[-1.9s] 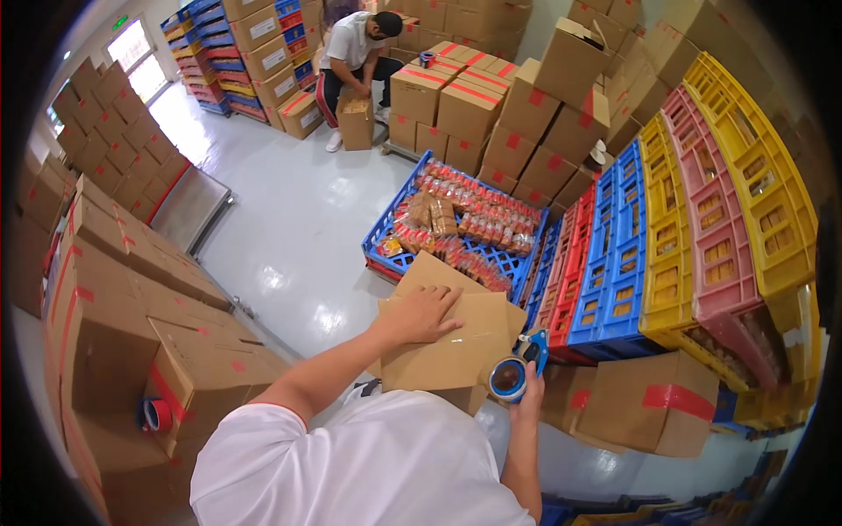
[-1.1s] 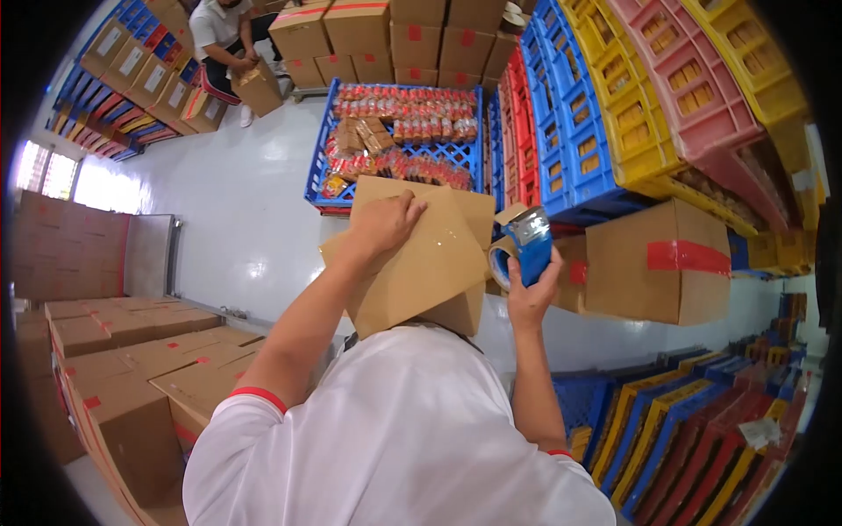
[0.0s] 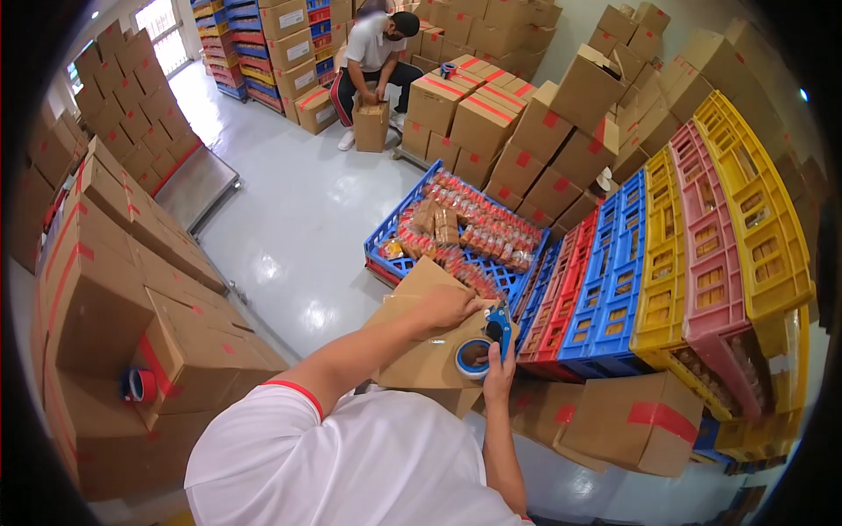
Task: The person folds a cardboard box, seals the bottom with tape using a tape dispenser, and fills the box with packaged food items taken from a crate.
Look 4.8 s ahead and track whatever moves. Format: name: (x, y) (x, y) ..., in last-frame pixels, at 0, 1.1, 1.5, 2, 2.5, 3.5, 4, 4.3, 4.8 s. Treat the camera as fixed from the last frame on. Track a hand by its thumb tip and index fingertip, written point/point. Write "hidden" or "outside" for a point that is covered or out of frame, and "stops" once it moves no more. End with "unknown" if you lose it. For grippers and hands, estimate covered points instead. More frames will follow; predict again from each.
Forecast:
blue tape dispenser with tape roll: (484, 345) (476, 350) (523, 375) (492, 379) (490, 368) (479, 368) stops
left hand: (483, 304)/(466, 303) (406, 252)/(404, 223) (444, 317)/(441, 290) (482, 311)/(476, 292) (480, 310)/(469, 297) stops
right hand: (494, 342)/(498, 330) (484, 346)/(491, 333) (540, 381)/(534, 366) (510, 376)/(497, 374) (505, 364)/(494, 361) (496, 365)/(490, 356) stops

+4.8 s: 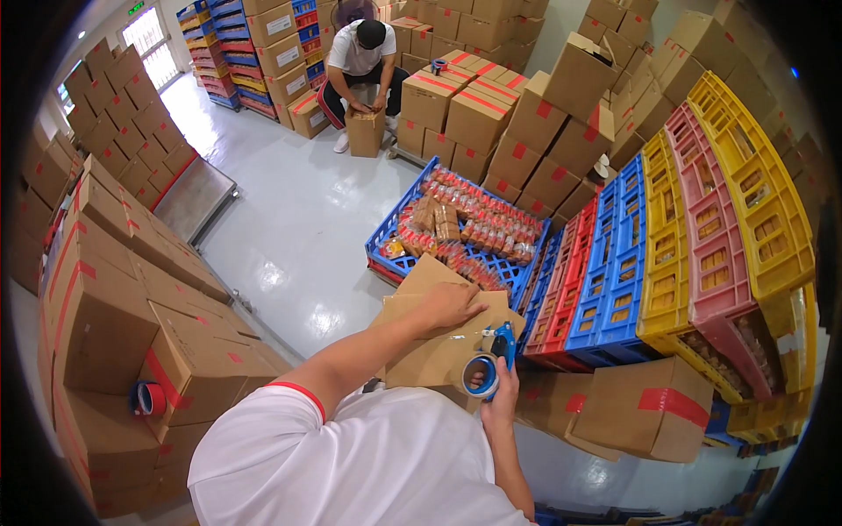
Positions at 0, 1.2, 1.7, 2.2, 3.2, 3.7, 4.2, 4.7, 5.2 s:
brown cardboard box: (442, 343) (441, 343) (439, 343) (440, 342) (443, 339) (460, 341) (459, 340) (447, 341) (449, 342)
blue tape dispenser with tape roll: (488, 363) (499, 355) (503, 343) (495, 344) (498, 344) (550, 381) (550, 357) (527, 266) (534, 331)
left hand: (486, 306)/(469, 296) (484, 305)/(468, 297) (485, 304)/(468, 298) (485, 304)/(470, 297) (486, 304)/(473, 290) (490, 306)/(479, 293) (491, 317)/(485, 289) (482, 333)/(481, 284) (485, 335)/(486, 284)
right hand: (504, 358)/(498, 350) (515, 353)/(510, 342) (519, 343)/(520, 330) (510, 343)/(517, 332) (516, 339)/(513, 327) (564, 384)/(562, 376) (537, 363)/(574, 355) (521, 268)/(550, 256) (534, 332)/(559, 320)

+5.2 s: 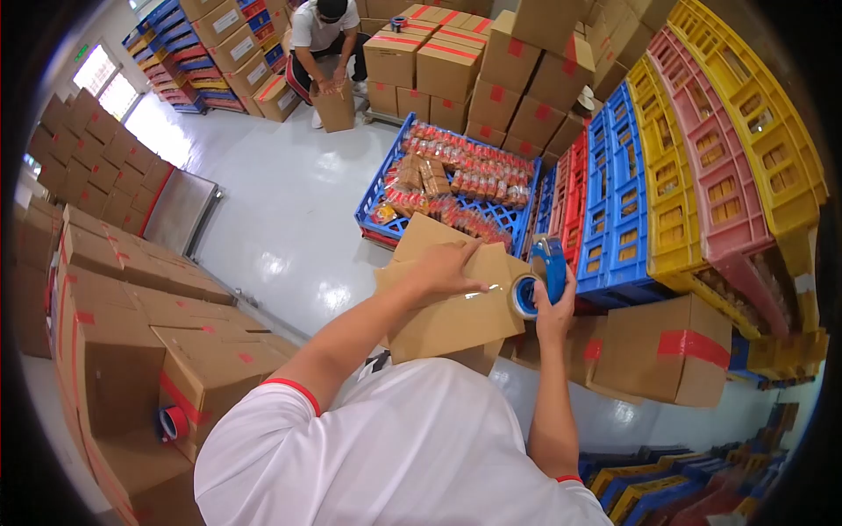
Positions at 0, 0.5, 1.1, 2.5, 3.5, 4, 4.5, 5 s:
brown cardboard box: (450, 305) (461, 299) (457, 302) (462, 305) (459, 295) (460, 294) (458, 301) (468, 300)
blue tape dispenser with tape roll: (538, 280) (560, 336) (527, 281) (527, 273) (531, 356) (524, 353) (529, 362) (538, 319)
left hand: (486, 292)/(480, 237) (519, 290)/(519, 279) (514, 225)/(508, 230) (527, 229)/(523, 249) (529, 325)/(544, 294) (526, 332)/(542, 299) (518, 324)/(550, 294) (511, 332)/(531, 284)
right hand: (538, 282)/(563, 266) (548, 346)/(591, 328) (526, 301)/(550, 267) (526, 293)/(546, 264) (532, 374)/(550, 344) (526, 370)/(541, 341) (533, 363)/(537, 357) (553, 310)/(548, 310)

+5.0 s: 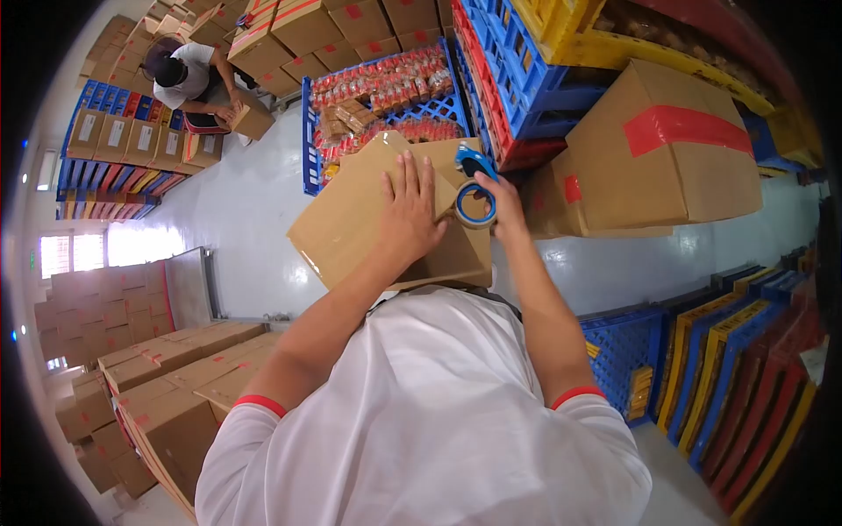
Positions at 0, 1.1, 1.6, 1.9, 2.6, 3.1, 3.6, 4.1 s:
brown cardboard box: (368, 213) (373, 234) (371, 226) (378, 223) (378, 227) (377, 213) (373, 222) (398, 235)
blue tape dispenser with tape roll: (475, 188) (406, 167) (465, 181) (404, 111) (423, 136) (555, 206) (731, 140) (729, 137)
left hand: (444, 218)/(424, 159) (373, 162)/(373, 168) (367, 161)/(367, 170) (374, 159)/(372, 166) (390, 140)/(387, 154) (462, 243)/(457, 222) (463, 242)/(468, 226) (344, 233)/(329, 210)
right hand: (483, 170)/(484, 174) (398, 184)/(406, 146) (444, 176)/(462, 150) (393, 102)/(418, 88) (418, 120)/(425, 130) (565, 209)/(587, 168) (750, 134)/(743, 133) (786, 138)/(760, 115)

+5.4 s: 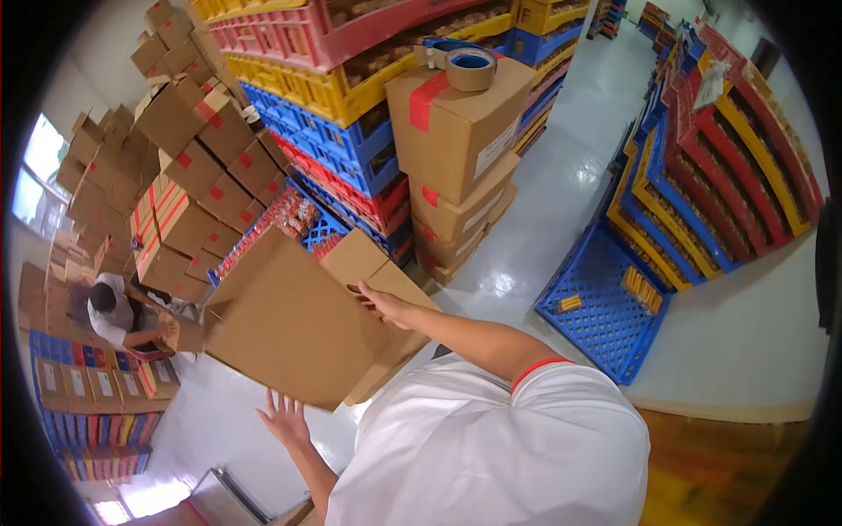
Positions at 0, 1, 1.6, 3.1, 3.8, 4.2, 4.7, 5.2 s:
brown cardboard box: (296, 320) (318, 298) (353, 323) (442, 342) (607, 303) (648, 309) (654, 315) (653, 298)
left hand: (255, 411)/(266, 393) (281, 339)/(267, 333) (311, 369)/(315, 364) (394, 357)/(392, 337) (582, 292)/(586, 276) (631, 299)/(642, 278) (645, 302)/(650, 288) (642, 295)/(641, 282)
right hand: (355, 285)/(348, 294) (350, 299)/(348, 278) (384, 285)/(378, 286) (506, 328)/(497, 302) (651, 316)/(651, 296) (667, 328)/(674, 321) (668, 336)/(677, 326) (672, 307)/(677, 297)

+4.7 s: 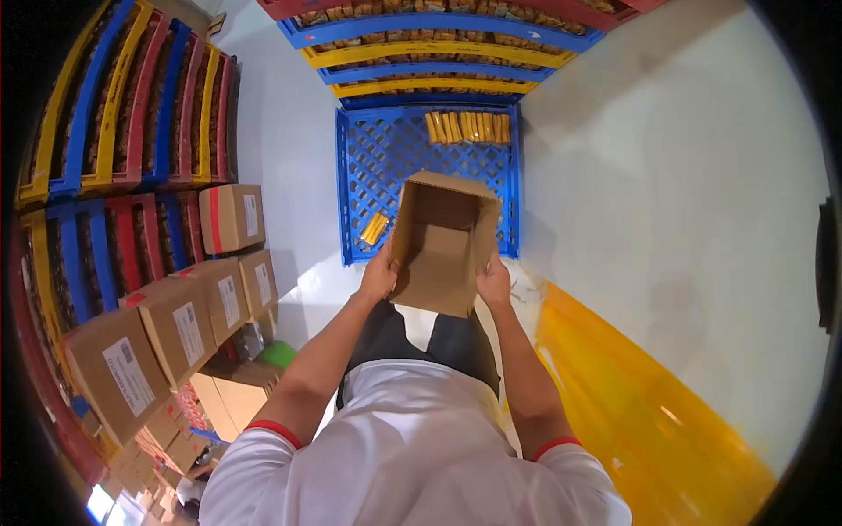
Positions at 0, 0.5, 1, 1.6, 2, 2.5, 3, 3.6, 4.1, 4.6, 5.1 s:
brown cardboard box: (442, 243) (447, 188) (406, 217) (390, 205) stops
bunch of packaged yellow biscuit sticks: (484, 128) (484, 128) (484, 128) (484, 128) (484, 131) (478, 138) (471, 181) (487, 199) (412, 219) (398, 241) (396, 247)
left hand: (395, 264)/(394, 230) (412, 215)/(404, 191) (373, 235)/(367, 210) (459, 162)/(447, 140) (476, 135)/(470, 129) (459, 132)/(459, 132) (451, 164)/(450, 173) (450, 199)/(460, 201) (362, 219)/(369, 215) (356, 227)/(365, 230) (384, 236)/(376, 248)
right hand: (482, 267)/(496, 237) (485, 188)/(487, 163) (437, 217)/(441, 198) (476, 180)/(482, 177) (493, 139)/(503, 133) (492, 136)/(503, 130) (490, 170)/(497, 170) (524, 193)/(516, 196) (445, 230)/(458, 205) (420, 240)/(428, 227) (411, 248)/(411, 227)

